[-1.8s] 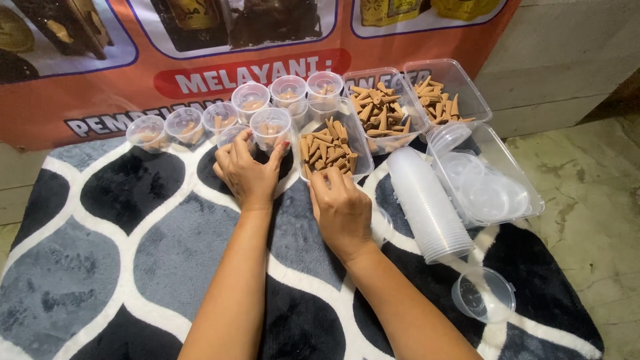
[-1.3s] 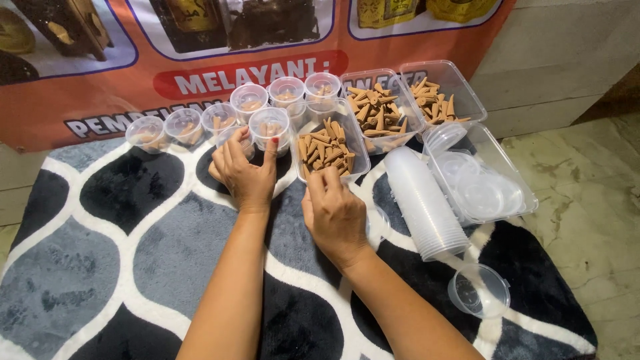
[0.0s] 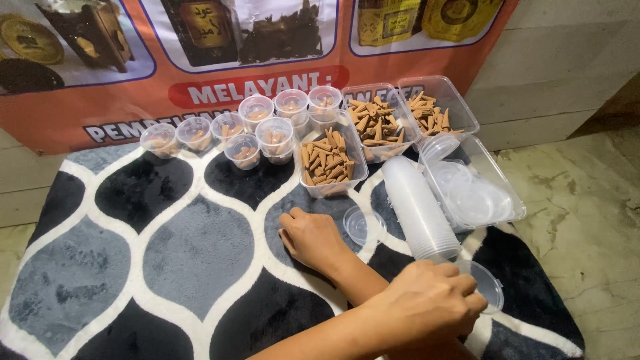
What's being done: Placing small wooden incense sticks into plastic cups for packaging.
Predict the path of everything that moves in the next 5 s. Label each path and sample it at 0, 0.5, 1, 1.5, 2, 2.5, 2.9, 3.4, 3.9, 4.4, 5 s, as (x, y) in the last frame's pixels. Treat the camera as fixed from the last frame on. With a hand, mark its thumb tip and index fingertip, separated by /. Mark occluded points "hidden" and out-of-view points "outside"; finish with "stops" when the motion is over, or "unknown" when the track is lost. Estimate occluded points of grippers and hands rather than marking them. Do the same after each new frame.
small clear plastic cup: (480, 288) (273, 187) (290, 198) (298, 196) (298, 197) (289, 198) (280, 194) stops
brown incense cone: hidden hidden hidden hidden hidden hidden hidden (342, 158) (280, 192) (283, 193) (286, 195)
left hand: (475, 308)/(460, 309) (288, 191)/(273, 202) (311, 207)/(272, 186) (323, 199)/(286, 181) (321, 199)/(287, 186) (309, 204)/(268, 184) (301, 200)/(256, 178) (304, 198)/(258, 176) (309, 201)/(262, 176) stops
right hand: (283, 230)/(292, 230) (296, 242)/(311, 241) (331, 139)/(325, 140) (302, 146)/(302, 144) (311, 154)/(313, 158) (350, 160)/(343, 166) (330, 175)/(331, 177) (340, 166)/(349, 165) (294, 193)/(297, 193) (299, 195)/(301, 197) (298, 197)/(296, 196)

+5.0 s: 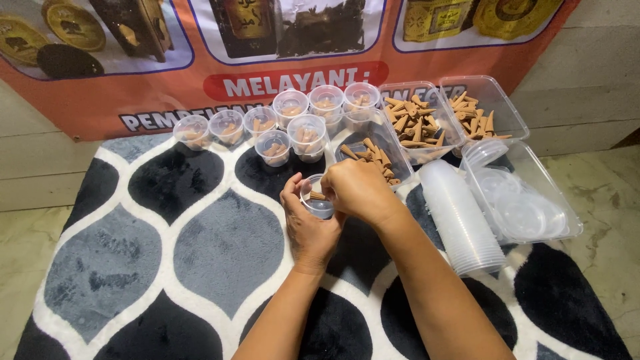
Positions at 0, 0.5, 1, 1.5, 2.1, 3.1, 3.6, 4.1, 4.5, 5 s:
brown incense cone: hidden hidden hidden (342, 168) (316, 192) (320, 196) (320, 196) (319, 196) hidden hidden
brown incense cone: hidden hidden hidden hidden hidden hidden (347, 170) (328, 174) (315, 195) (316, 193)
right hand: (331, 198)/(329, 198) (396, 164)/(393, 171) (390, 172)/(395, 177) (351, 170)/(357, 173) (323, 198)/(329, 204) (352, 179)/(356, 180) (352, 178)/(355, 179) (335, 177)/(337, 179) (325, 199)/(331, 205) (319, 204)/(328, 206)

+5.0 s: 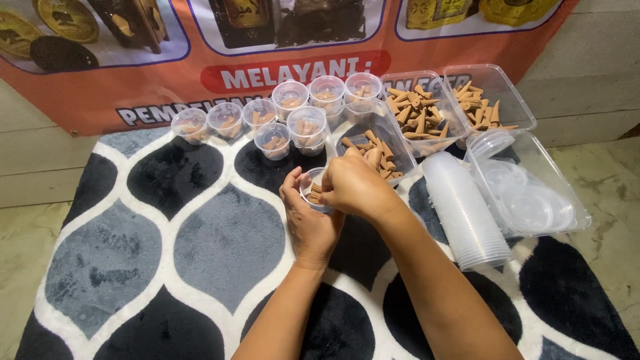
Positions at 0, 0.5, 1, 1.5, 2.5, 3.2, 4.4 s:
right hand: (320, 199)/(328, 201) (379, 161)/(378, 165) (369, 168)/(377, 173) (373, 171)/(372, 172) (322, 187)/(328, 189) (368, 163)/(367, 167) (342, 167)/(350, 167)

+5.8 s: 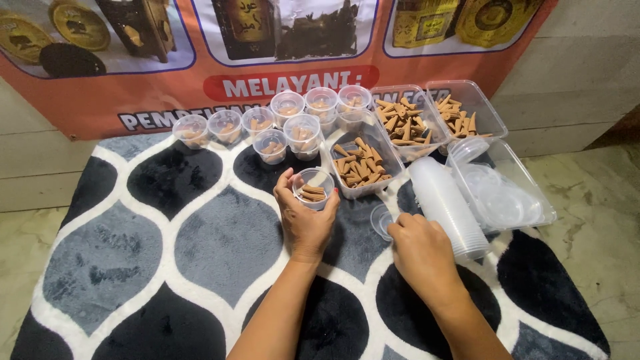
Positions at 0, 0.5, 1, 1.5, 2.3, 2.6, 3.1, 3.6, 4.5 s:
small clear plastic cup: (313, 189) (311, 188) (320, 186) (326, 181) (329, 194) stops
round clear plastic lid: (387, 221) (316, 178) (322, 180) (327, 178) (329, 190) stops
left hand: (337, 194)/(291, 171) (332, 193)/(288, 168) (328, 196)/(299, 170) (329, 203)/(311, 161) (324, 177)/(320, 168) (334, 185)/(321, 170) (335, 186)/(321, 169) (335, 185)/(323, 169) (323, 184)/(321, 177)
right hand: (398, 242)/(391, 236) (329, 195)/(324, 197) (328, 202)/(321, 198) (335, 200)/(326, 199) (340, 198)/(347, 173) (346, 188)/(344, 166) (344, 189)/(345, 167) (341, 190)/(344, 168) (336, 199)/(342, 170)

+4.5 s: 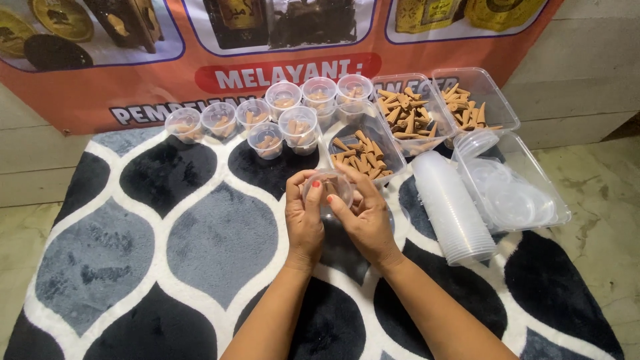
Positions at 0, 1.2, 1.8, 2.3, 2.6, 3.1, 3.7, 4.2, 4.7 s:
small clear plastic cup: (328, 194) (335, 187) (318, 181) (330, 193) (334, 190) (340, 195) (340, 195) (330, 199) (329, 198)
round clear plastic lid: (328, 190) (335, 184) (318, 178) (330, 190) (334, 187) (340, 192) (340, 192) (330, 196) (329, 195)
left hand: (317, 182)/(315, 174) (329, 198)/(311, 180) (315, 187)/(301, 165) (319, 188)/(314, 172) (320, 194)/(316, 175) (334, 199)/(320, 179) (340, 206)/(318, 181) (317, 189)/(324, 178) (319, 192)/(322, 178)
right hand: (330, 197)/(337, 167) (348, 182)/(350, 175) (323, 186)/(332, 162) (339, 184)/(345, 174) (343, 186)/(353, 174) (354, 182)/(351, 174) (345, 186)/(350, 179) (328, 198)/(335, 176) (338, 193)/(347, 191)

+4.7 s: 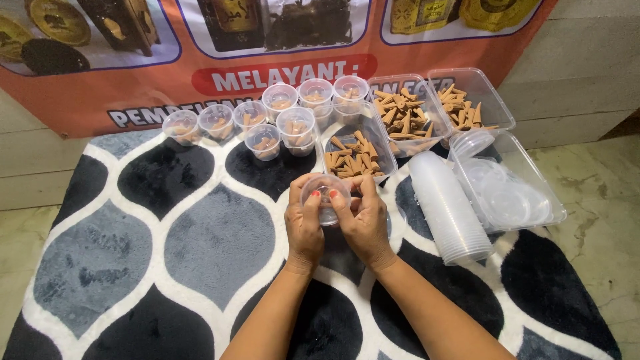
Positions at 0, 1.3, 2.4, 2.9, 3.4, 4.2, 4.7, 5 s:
left hand: (316, 193)/(318, 179) (326, 202)/(308, 183) (320, 198)/(313, 182) (323, 194)/(329, 177) (317, 195)/(322, 181) (319, 197)/(315, 182) (321, 200)/(315, 182) (329, 202)/(310, 182)
right hand: (334, 194)/(344, 191) (341, 187)/(338, 170) (340, 185)/(340, 164) (340, 190)/(347, 183) (331, 192)/(345, 186) (336, 189)/(340, 170) (337, 185)/(345, 180) (343, 185)/(351, 183)

